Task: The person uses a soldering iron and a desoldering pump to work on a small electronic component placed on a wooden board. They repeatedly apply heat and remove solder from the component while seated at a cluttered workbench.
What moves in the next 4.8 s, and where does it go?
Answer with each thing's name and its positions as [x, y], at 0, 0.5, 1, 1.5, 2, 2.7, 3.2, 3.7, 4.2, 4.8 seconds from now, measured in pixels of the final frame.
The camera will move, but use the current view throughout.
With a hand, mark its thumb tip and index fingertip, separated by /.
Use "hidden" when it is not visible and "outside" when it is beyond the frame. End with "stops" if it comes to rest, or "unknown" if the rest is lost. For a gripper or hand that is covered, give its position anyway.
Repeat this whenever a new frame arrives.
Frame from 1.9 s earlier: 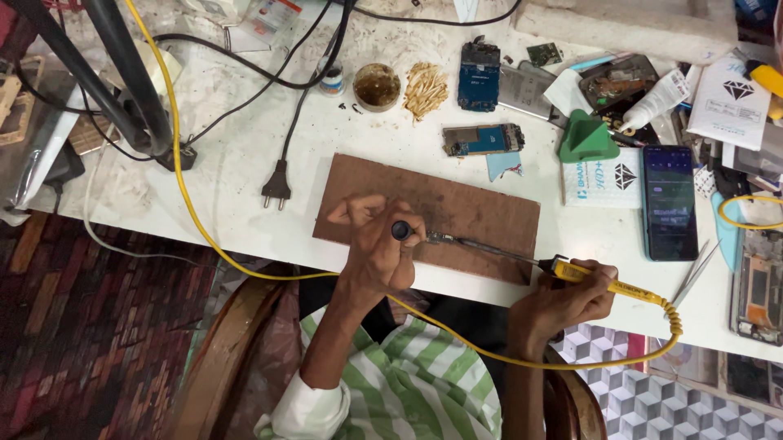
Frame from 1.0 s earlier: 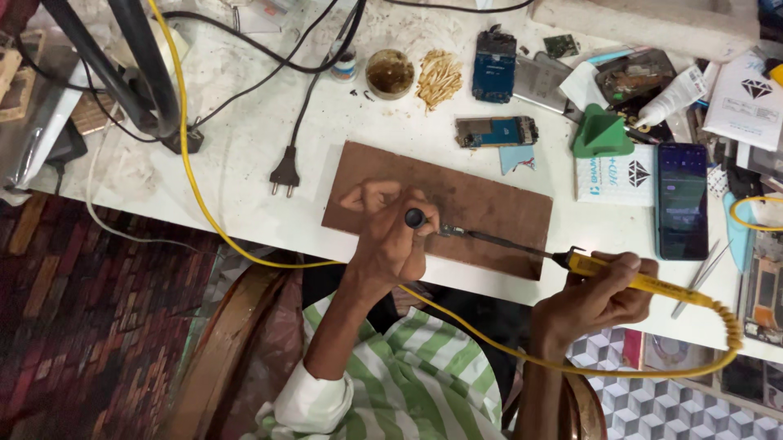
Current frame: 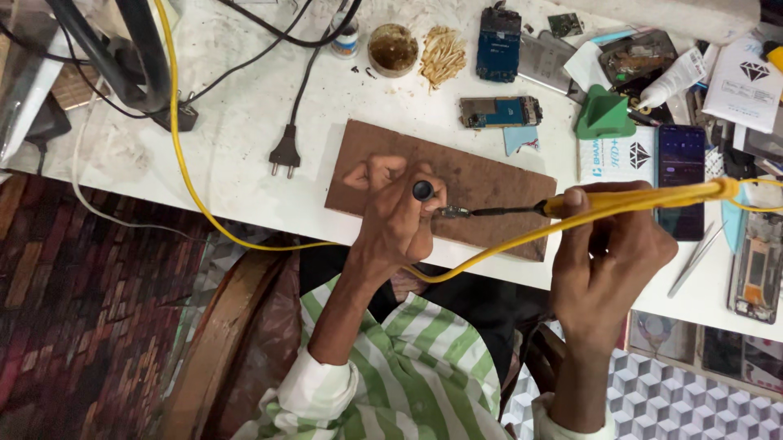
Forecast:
yellow soldering iron: [581, 204] [597, 210] [591, 219] [645, 252] [591, 244] [584, 242] stops
slim black-capped tool (desoldering pump): [423, 192] [422, 195] [421, 193] [403, 187] [418, 188] stops
right hand: [582, 181]/[583, 192] [592, 214]/[628, 196] [581, 216]/[584, 202] [700, 271]/[664, 253] [631, 243]/[591, 246] [620, 238]/[586, 249] stops

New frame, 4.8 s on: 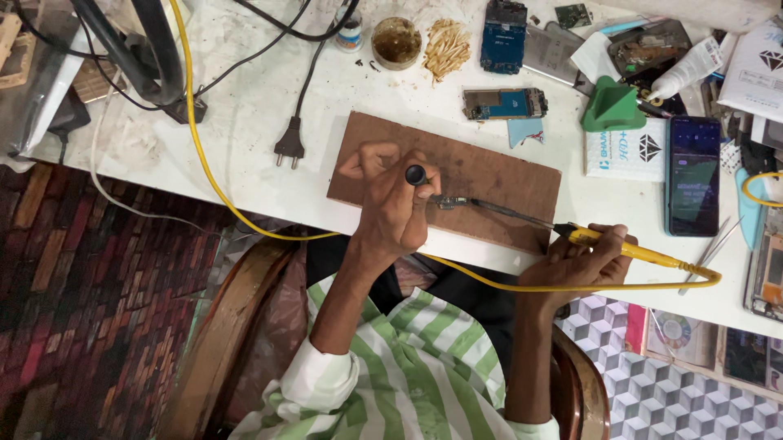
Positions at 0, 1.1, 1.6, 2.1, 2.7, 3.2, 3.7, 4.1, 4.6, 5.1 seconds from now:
yellow soldering iron: [589, 237] [589, 235] [587, 236] [587, 238] [587, 239] [582, 241] [583, 246] [585, 229] [579, 251] [564, 257]
right hand: [627, 231]/[593, 240] [627, 231]/[593, 248] [623, 229]/[591, 246] [623, 231]/[591, 244] [625, 233]/[596, 242] [622, 236]/[588, 241] [620, 240]/[595, 244] [587, 227]/[582, 228] [619, 254]/[599, 250] [603, 267]/[587, 262]

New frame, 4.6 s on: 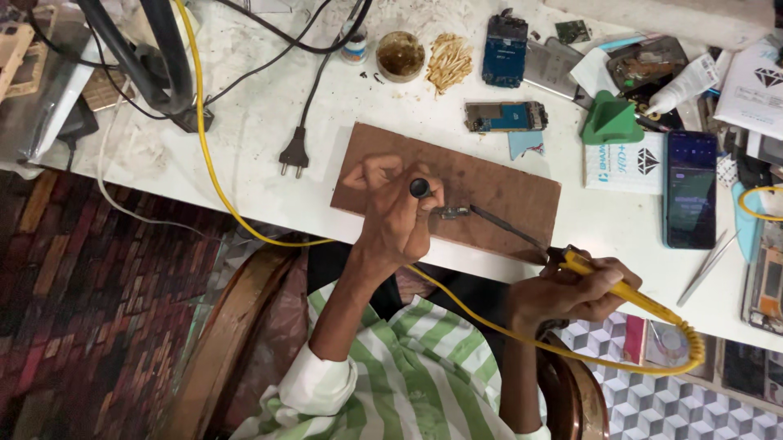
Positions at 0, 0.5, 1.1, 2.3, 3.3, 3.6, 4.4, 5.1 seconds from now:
yellow soldering iron: [580, 265] [565, 271] [570, 272] [569, 276] [570, 271] [569, 270] [561, 275] [574, 275]
slim black-capped tool (desoldering pump): [420, 189] [418, 196] [420, 190] [413, 195] [411, 193] [411, 193] [402, 199] [401, 207]
left hand: [429, 193]/[433, 199] [427, 193]/[432, 200] [432, 192]/[432, 195] [426, 190]/[435, 175] [423, 191]/[425, 199] [423, 188]/[422, 202] [415, 192]/[418, 202] [408, 205]/[415, 208]
right hand: [620, 270]/[600, 265] [604, 282]/[588, 276] [608, 288]/[592, 282] [613, 289]/[592, 280] [610, 280]/[589, 271] [609, 283]/[589, 273] [604, 283]/[585, 277] [609, 295]/[589, 280]

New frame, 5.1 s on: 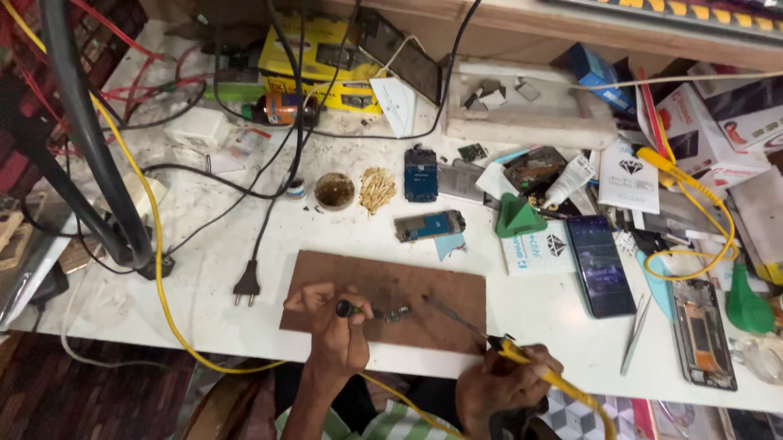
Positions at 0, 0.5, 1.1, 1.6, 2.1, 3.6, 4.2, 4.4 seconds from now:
yellow soldering iron: [514, 352] [523, 339] [514, 332] [508, 330] [514, 331] [514, 328] [513, 329] [514, 334]
slim black-capped tool (desoldering pump): [347, 309] [354, 295] [353, 298] [354, 298] [355, 297] [359, 301] [355, 294] [353, 295]
left hand: [353, 307]/[359, 308] [361, 300]/[365, 300] [358, 296]/[364, 294] [364, 291]/[361, 283] [362, 291]/[366, 302] stops
right hand: [545, 366]/[529, 355] [556, 353]/[534, 342] [545, 333]/[522, 333] [539, 325]/[522, 331] [546, 330]/[525, 332] [545, 326]/[522, 329] [547, 331]/[526, 329] [549, 335]/[526, 335]

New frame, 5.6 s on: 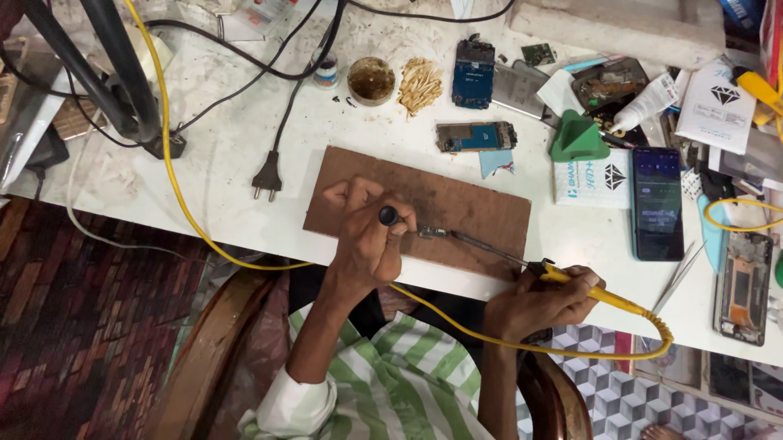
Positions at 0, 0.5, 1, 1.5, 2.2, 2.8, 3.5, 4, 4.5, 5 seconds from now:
yellow soldering iron: [559, 275] [558, 271] [558, 274] [559, 274] [560, 272] [571, 271] [576, 288] [559, 279] stops
right hand: [600, 281]/[571, 277] [598, 281]/[568, 272] [601, 284]/[574, 277] [600, 282]/[571, 274] [596, 274]/[572, 272] [613, 276]/[576, 271] [623, 294]/[583, 281] [594, 274]/[561, 277] stops

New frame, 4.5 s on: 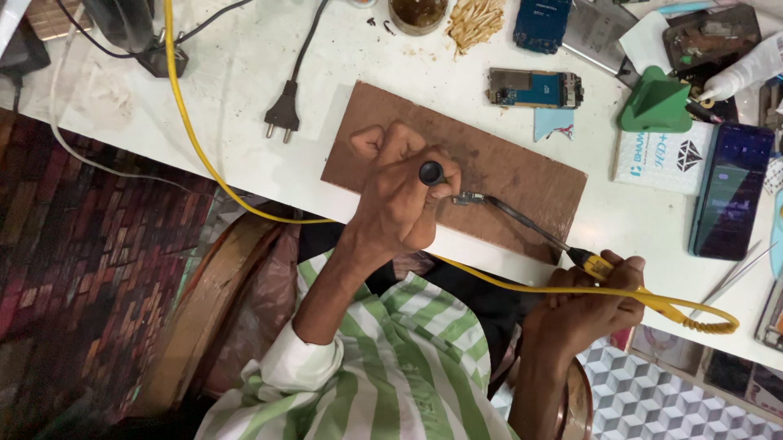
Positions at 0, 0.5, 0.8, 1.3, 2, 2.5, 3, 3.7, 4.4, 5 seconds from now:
yellow soldering iron: [599, 268] [603, 267] [604, 270] [602, 269] [608, 275] [605, 266] [619, 269] [625, 249] [622, 274] [650, 338]
slim black-capped tool (desoldering pump): [432, 175] [436, 175] [436, 177] [434, 174] [433, 162] [437, 164] [435, 166] [433, 170] [434, 164] [408, 175]
left hand: [439, 175]/[437, 190] [439, 179]/[434, 195] [442, 178]/[439, 195] [443, 177]/[434, 195] [442, 169]/[438, 183] [442, 174]/[437, 183] [455, 170]/[448, 181] [453, 176]/[447, 187] [448, 173]/[441, 187] [422, 184]/[431, 186]
right hand: [643, 266]/[601, 266] [646, 266]/[614, 265] [647, 271]/[617, 271] [645, 272]/[617, 268] [643, 256]/[610, 266] [604, 235]/[591, 254] [601, 252]/[598, 247] [612, 230]/[616, 239] [603, 266]/[609, 257] [620, 353]/[669, 352]

